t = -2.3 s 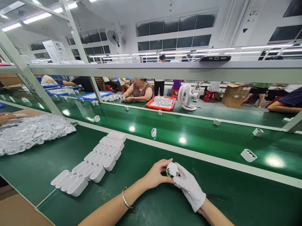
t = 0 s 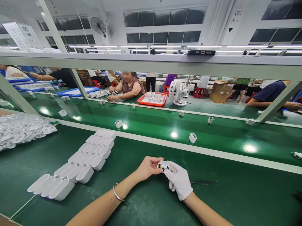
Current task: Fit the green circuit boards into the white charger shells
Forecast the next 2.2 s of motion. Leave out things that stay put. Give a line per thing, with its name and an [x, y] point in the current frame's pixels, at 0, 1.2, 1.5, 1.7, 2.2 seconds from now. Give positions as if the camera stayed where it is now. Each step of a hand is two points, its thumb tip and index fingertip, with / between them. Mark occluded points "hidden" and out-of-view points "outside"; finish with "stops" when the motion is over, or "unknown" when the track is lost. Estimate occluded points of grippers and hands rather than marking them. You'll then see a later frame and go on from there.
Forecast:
black tweezers: [203, 183] [184, 172] [168, 159] [167, 162] [167, 162]
right hand: [163, 168]/[165, 163] [193, 176]/[189, 176] [175, 162]/[169, 160] [172, 163]/[171, 162] [178, 164]/[171, 162]

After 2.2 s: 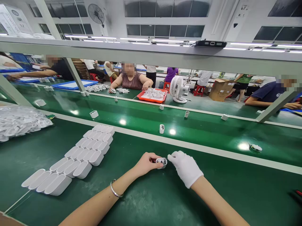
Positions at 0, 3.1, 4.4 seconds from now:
white charger shell: [161, 163] [154, 146] [154, 146]
black tweezers: [167, 160] [207, 192] [207, 192]
green circuit board with white cap: [255, 148] [241, 161] [240, 188]
right hand: [178, 162]/[170, 159] [204, 160]/[203, 159] [200, 163]/[203, 159]

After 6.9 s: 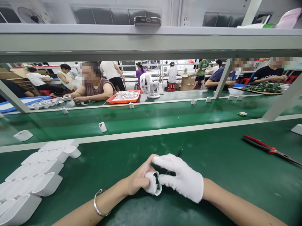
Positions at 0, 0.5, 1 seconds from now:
white charger shell: [153, 183] [162, 161] [163, 156]
green circuit board with white cap: [157, 183] [164, 166] [163, 162]
left hand: [148, 186]/[163, 164] [156, 158]/[157, 149] [161, 167]/[161, 150]
right hand: [159, 180]/[151, 168] [161, 167]/[163, 150] [162, 164]/[162, 149]

